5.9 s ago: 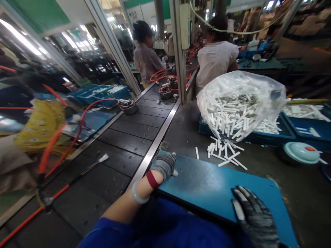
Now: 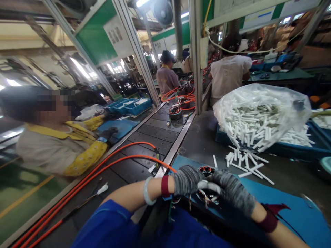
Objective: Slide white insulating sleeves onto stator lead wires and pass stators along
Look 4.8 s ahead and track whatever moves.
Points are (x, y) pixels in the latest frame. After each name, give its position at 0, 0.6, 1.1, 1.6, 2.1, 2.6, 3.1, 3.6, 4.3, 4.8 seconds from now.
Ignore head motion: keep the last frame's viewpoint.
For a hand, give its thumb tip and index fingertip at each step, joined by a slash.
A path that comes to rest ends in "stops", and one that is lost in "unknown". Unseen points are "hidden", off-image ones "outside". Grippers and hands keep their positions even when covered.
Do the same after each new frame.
wound stator with orange cable: (206, 183) (212, 180) (212, 172) (215, 171) (217, 172) stops
white insulating sleeve: (215, 161) (215, 161) (215, 161) (215, 161) (216, 159) (246, 188) (227, 182) (229, 179) stops
white insulating sleeve: hidden hidden hidden hidden hidden hidden hidden (236, 164) (244, 207) (215, 194)
left hand: (209, 186)/(197, 185) (191, 195)/(201, 186) (205, 180)/(205, 177) (213, 180)/(209, 176) (215, 179)/(210, 179) (215, 178)/(210, 180) (215, 177)/(212, 176) (216, 188)/(211, 170) (213, 192)/(218, 187) (211, 193)/(217, 185)
right hand: (207, 185)/(204, 184) (223, 221)/(217, 201) (239, 177)/(233, 171) (227, 187)/(219, 184) (216, 164)/(216, 164) (246, 191)/(244, 186) (230, 178)/(227, 188) (237, 172)/(232, 167) (243, 207)/(238, 200) (217, 194)/(210, 198)

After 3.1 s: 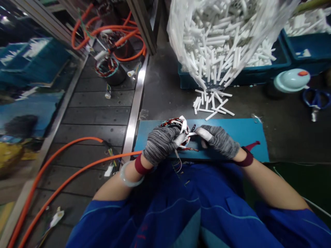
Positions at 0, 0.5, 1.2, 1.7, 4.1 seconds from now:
wound stator with orange cable: (173, 132) (173, 138) (174, 136) (173, 137) (56, 148)
wound stator with orange cable: (111, 70) (111, 70) (111, 70) (111, 70) (132, 117)
white insulating sleeve: hidden (203, 111) (210, 149) (185, 147) hidden
left hand: (183, 133)/(180, 131) (184, 143)/(178, 127) (181, 148)/(186, 141) (180, 150)/(185, 141) (143, 120)/(136, 110)
right hand: (197, 129)/(195, 138) (204, 119)/(199, 115) (209, 150)/(204, 146) (186, 148)/(181, 152) (211, 148)/(208, 142)

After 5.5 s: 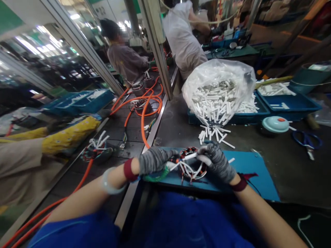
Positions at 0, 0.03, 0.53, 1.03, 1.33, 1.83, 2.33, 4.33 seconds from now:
wound stator with orange cable: (191, 163) (192, 163) (196, 164) (193, 166) (196, 163) (199, 162) (197, 156) (194, 151)
white insulating sleeve: (231, 161) (231, 161) (231, 161) (231, 161) (231, 161) (231, 161) (231, 161) (207, 158)
left hand: (171, 165)/(178, 157) (174, 166)/(180, 158) (199, 165)/(200, 153) (192, 164)/(193, 168) (192, 166)/(196, 165) (208, 164)/(198, 162) (182, 169)/(187, 162) (187, 175)/(195, 165)
right hand: (197, 157)/(195, 153) (199, 157)/(196, 151) (207, 160)/(201, 156) (197, 165)/(193, 162) (194, 164)/(192, 161) (209, 160)/(208, 156) (206, 164)/(206, 162) (204, 158)/(201, 155)

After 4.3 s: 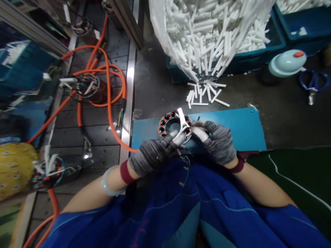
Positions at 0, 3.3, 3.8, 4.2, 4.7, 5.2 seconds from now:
wound stator with orange cable: (174, 129) (172, 119) (174, 121) (174, 122) (166, 125) (169, 124)
white insulating sleeve: hidden hidden (232, 97) (202, 119) (186, 124) (187, 124)
left hand: (175, 148)/(183, 136) (168, 136)/(171, 124) (172, 135)/(172, 126) (174, 138)/(174, 125) (173, 136)/(177, 126) (173, 136)/(179, 130)
right hand: (193, 127)/(189, 124) (308, 20)/(318, 14) (235, 93)/(229, 86) (198, 122)/(194, 116) (193, 120)/(188, 121) (192, 117)/(195, 132)

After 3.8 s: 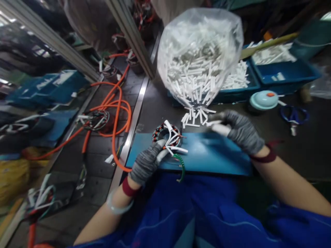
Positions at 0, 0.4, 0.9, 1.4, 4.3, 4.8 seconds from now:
wound stator with orange cable: (167, 138) (151, 142) (115, 149) (121, 149) hidden outside
wound stator with orange cable: (100, 121) (100, 121) (100, 121) (100, 121) (79, 147) (75, 147)
white insulating sleeve: (214, 123) (190, 138) (177, 142) (177, 142) hidden hidden
left hand: (164, 150)/(166, 142) (165, 153)/(167, 142) (163, 150)/(169, 143) (164, 151)/(171, 146) (102, 146)/(93, 139) (92, 139)/(88, 136)
right hand: (214, 121)/(211, 114) (187, 141)/(184, 135) (182, 139)/(179, 139) (181, 136)/(185, 150) (201, 161)/(200, 153) (200, 160)/(197, 153)

